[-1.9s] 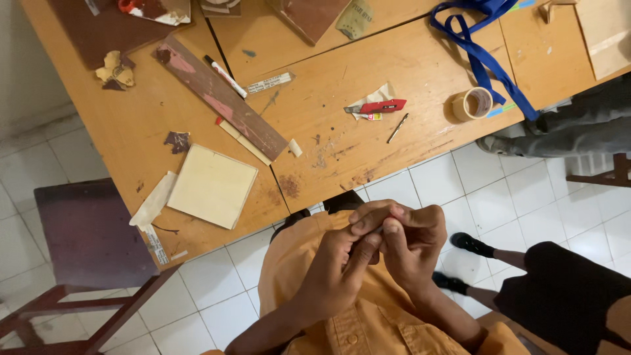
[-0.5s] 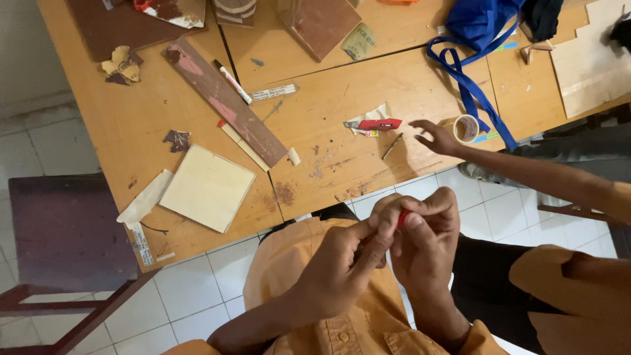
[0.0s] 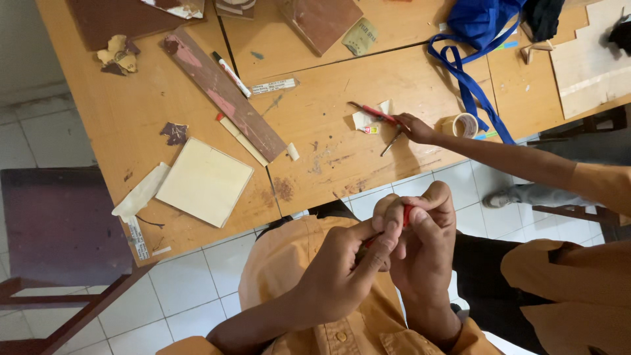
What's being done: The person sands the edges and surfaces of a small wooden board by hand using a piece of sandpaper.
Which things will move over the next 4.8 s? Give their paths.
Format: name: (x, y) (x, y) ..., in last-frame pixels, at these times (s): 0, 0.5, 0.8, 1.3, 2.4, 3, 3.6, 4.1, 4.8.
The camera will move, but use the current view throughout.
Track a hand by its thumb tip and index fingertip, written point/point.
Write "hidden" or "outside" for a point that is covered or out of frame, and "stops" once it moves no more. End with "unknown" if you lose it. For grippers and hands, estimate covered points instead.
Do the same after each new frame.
small red and yellow glue tube: (371, 241) (378, 251) (382, 257) hidden hidden hidden hidden hidden (401, 226)
small red glue cap: (407, 215) (410, 232) (426, 229) (417, 238) (419, 245) (420, 229) (409, 225) (415, 216) (402, 206)
left hand: (396, 233)/(397, 260) (400, 253)/(405, 273) (407, 256)/(409, 277) (402, 260)/(402, 283) (401, 260)/(405, 284) (403, 253)/(407, 276) (399, 251)/(403, 273) (404, 235)/(408, 256) (404, 231)/(387, 272)
right hand: (413, 210)/(413, 212) (418, 229)/(425, 236) (439, 228)/(437, 231) (431, 236)/(429, 240) (415, 238)/(425, 249) (413, 228)/(423, 234) (406, 222)/(414, 229) (421, 207)/(418, 212) (410, 197)/(402, 197)

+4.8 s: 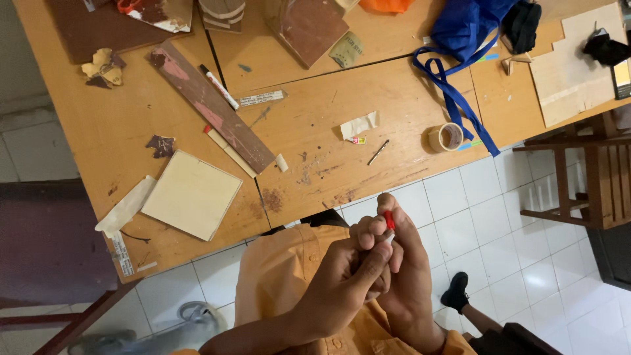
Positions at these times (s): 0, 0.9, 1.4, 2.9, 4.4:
small red and yellow glue tube: (385, 242) (390, 288) (386, 293) (309, 230) (327, 266)
small red glue cap: (388, 220) (408, 241) (403, 239) (335, 179) (335, 179)
small white glue nozzle: (389, 236) (393, 294) (389, 304) (315, 228) (329, 265)
left hand: (389, 247)/(373, 289) (401, 289)/(401, 305) (397, 290)/(402, 305) (308, 230)/(313, 234) (331, 263)/(325, 281)
right hand: (394, 212)/(386, 212) (418, 234)/(407, 234) (415, 236)/(403, 233) (320, 203)/(319, 214) (351, 272)/(344, 271)

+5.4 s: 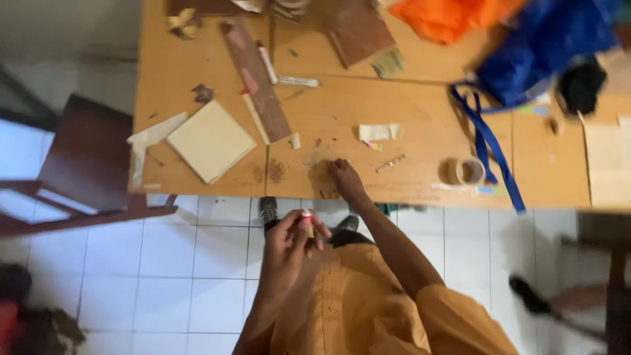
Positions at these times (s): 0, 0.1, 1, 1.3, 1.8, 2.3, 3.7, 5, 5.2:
small red and yellow glue tube: (309, 225) (319, 227) (368, 208) (351, 191) (288, 168) (241, 159) (298, 193) (251, 143) (250, 147)
small red glue cap: hidden hidden (406, 189) (382, 168) (289, 131) (223, 114) (290, 152) (350, 134) (344, 132)
left hand: (308, 219)/(321, 227) (319, 224)/(333, 231) (383, 207)/(390, 220) (365, 188)/(372, 202) (297, 165)/(308, 176) (248, 157)/(264, 167) (298, 192)/(307, 219) (246, 141)/(264, 148) (246, 146)/(261, 152)
right hand: (337, 175)/(333, 170) (338, 173)/(333, 167) (407, 192)/(408, 186) (384, 174)/(392, 175) (318, 148)/(325, 148) (268, 142)/(273, 143) (321, 192)/(326, 197) (350, 144)/(349, 136) (355, 157)/(349, 149)

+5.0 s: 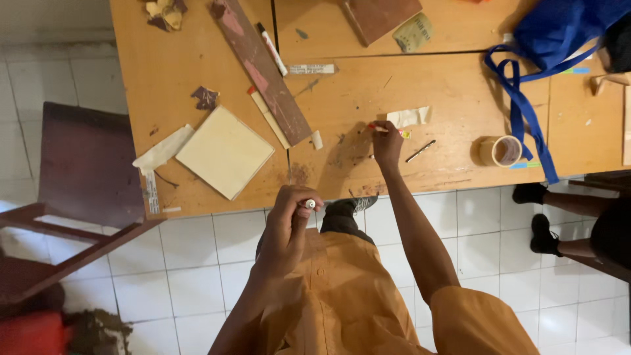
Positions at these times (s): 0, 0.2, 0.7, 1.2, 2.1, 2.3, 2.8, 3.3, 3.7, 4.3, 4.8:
small red and yellow glue tube: (309, 204) (306, 206) (328, 219) (349, 222) (362, 234) (362, 234) (362, 231) (357, 241) (334, 247) (261, 255) (248, 258)
small white glue nozzle: (375, 156) (375, 156) (368, 161) (373, 173) (397, 227) (391, 227) (383, 227) (375, 238) (354, 240) hidden hidden
left hand: (306, 206)/(322, 205) (304, 208)/(318, 206) (327, 218)/(338, 221) (354, 228)/(360, 221) (376, 243)/(380, 225) (375, 242)/(379, 225) (370, 237)/(377, 224) (361, 244)/(365, 236) (336, 252)/(339, 240) (253, 266)/(263, 255) (241, 265)/(250, 252)
right hand: (375, 134)/(374, 126) (382, 148)/(376, 142) (370, 160)/(370, 155) (372, 162)/(375, 161) (402, 232)/(403, 225) (395, 231)/(396, 224) (389, 225)/(386, 226) (374, 242)/(384, 243) (360, 242)/(360, 240) (281, 248)/(283, 263) (262, 247)/(267, 270)

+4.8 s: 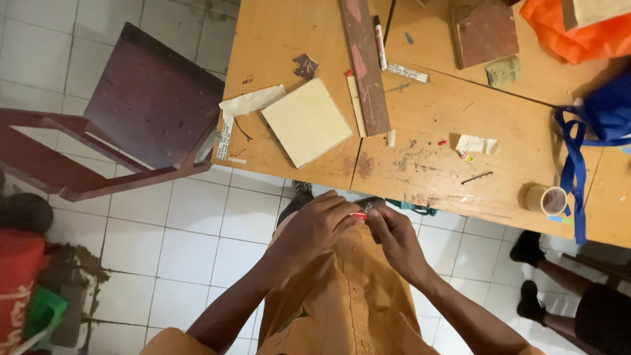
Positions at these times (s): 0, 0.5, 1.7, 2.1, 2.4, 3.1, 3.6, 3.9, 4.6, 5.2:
small red and yellow glue tube: (359, 215) (363, 205) (406, 181) (420, 180) (418, 166) (467, 167) (468, 173) (471, 176) (466, 178) (459, 189)
small red glue cap: (442, 143) (442, 143) (442, 143) (442, 143) (442, 143) (457, 149) (469, 154) (477, 159) (481, 167) (484, 175)
small white glue nozzle: hidden (377, 202) (413, 181) (427, 181) (425, 165) (466, 159) (462, 164) (465, 167) (464, 174) (457, 183)
left hand: (360, 219)/(363, 210) (354, 194)/(358, 172) (298, 168)/(299, 166) (305, 160)/(275, 144) (320, 165)/(288, 142) (448, 153)/(454, 142) (468, 156)/(469, 150) (475, 160)/(476, 155) (474, 168)/(478, 170) (469, 178)/(473, 180)
right hand: (373, 209)/(371, 232) (360, 204)/(353, 199) (403, 179)/(403, 181) (415, 176)/(417, 173) (416, 165)/(418, 162) (465, 166)/(469, 163) (469, 173)/(471, 169) (471, 175)/(474, 171) (475, 178)/(465, 179) (468, 185)/(461, 183)

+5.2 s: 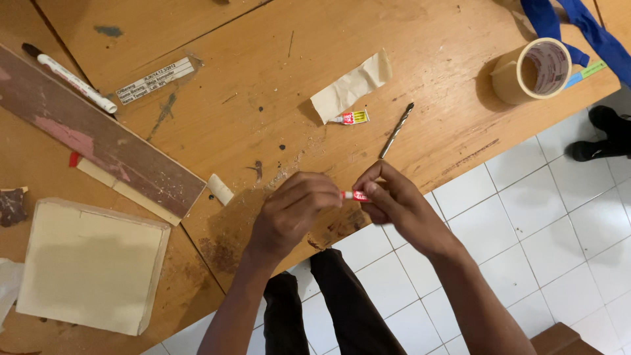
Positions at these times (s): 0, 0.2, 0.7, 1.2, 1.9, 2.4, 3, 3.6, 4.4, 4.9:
small red and yellow glue tube: (361, 196) (363, 211) (358, 212) (351, 228) (341, 101) (324, 116) (324, 116) (324, 116) hidden hidden
small red glue cap: (341, 196) (343, 210) (337, 203) (327, 210) (312, 87) (239, 119) (120, 172) (120, 172) hidden hidden
small white glue nozzle: (348, 195) (350, 210) (346, 209) (341, 225) hidden hidden hidden hidden hidden hidden
square pale wooden board: (93, 266) (93, 266) (93, 266) (93, 266) (93, 266) (93, 284) (109, 278) (94, 268) (49, 346) (88, 329)
dark torn sandpaper scrap: (12, 207) (12, 207) (12, 207) (12, 207) (12, 207) (11, 207) (142, 218) (126, 226) (115, 262) (107, 259)
left hand: (339, 197)/(346, 200) (345, 217)/(351, 219) (337, 209)/(338, 203) (325, 220)/(337, 185) (137, 351)/(96, 349) (100, 353)/(57, 335) (32, 350)/(76, 307) (23, 288)/(23, 271) outside (32, 346)/(38, 327)
right hand: (366, 186)/(354, 188) (360, 192)/(353, 203) (357, 192)/(354, 205) (343, 208)/(343, 225) (327, 122)/(319, 96) outside (92, 230)/(83, 225) (83, 262)/(59, 248) (86, 281)/(52, 274) (9, 327)/(47, 252)

